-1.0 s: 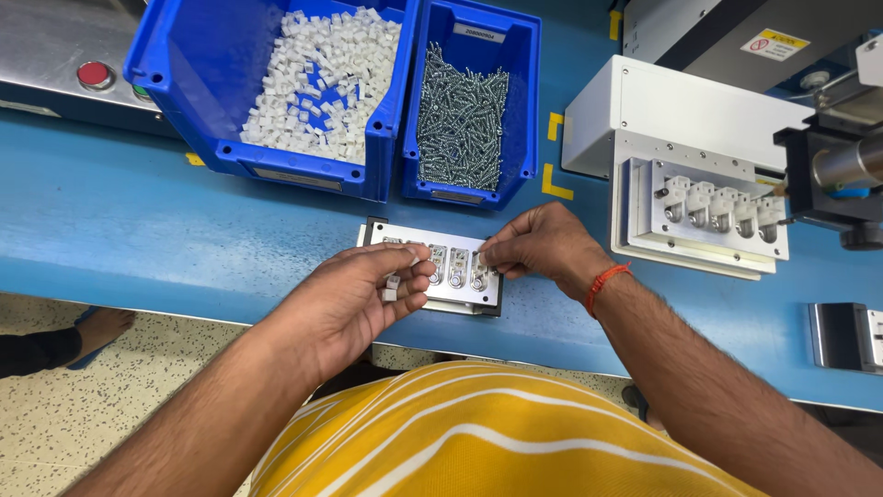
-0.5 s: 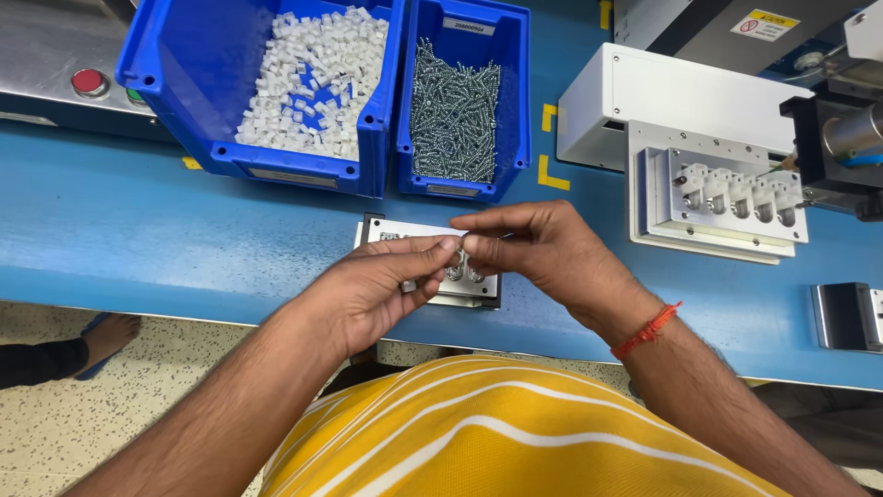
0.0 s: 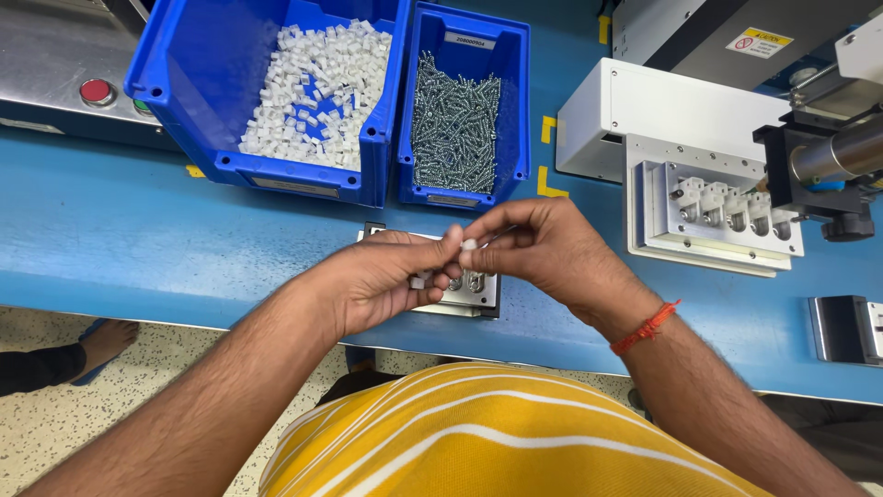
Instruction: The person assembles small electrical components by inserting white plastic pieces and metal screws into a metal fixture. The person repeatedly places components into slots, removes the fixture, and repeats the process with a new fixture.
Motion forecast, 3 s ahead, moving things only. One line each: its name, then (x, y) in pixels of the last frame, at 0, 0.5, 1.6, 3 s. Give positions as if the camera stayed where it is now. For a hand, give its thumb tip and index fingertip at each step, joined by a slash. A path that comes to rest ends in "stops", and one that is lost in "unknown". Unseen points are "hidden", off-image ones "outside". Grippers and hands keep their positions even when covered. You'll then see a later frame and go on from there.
handful of small white plastic pieces: (417, 282) (385, 286) (372, 290) (353, 285)
left hand: (455, 235)/(461, 262) (401, 261)/(424, 262) (402, 246)/(415, 259) (361, 247)/(380, 254)
right hand: (474, 257)/(470, 244) (473, 256)/(472, 251) (460, 259)/(464, 252) (441, 249)/(446, 247)

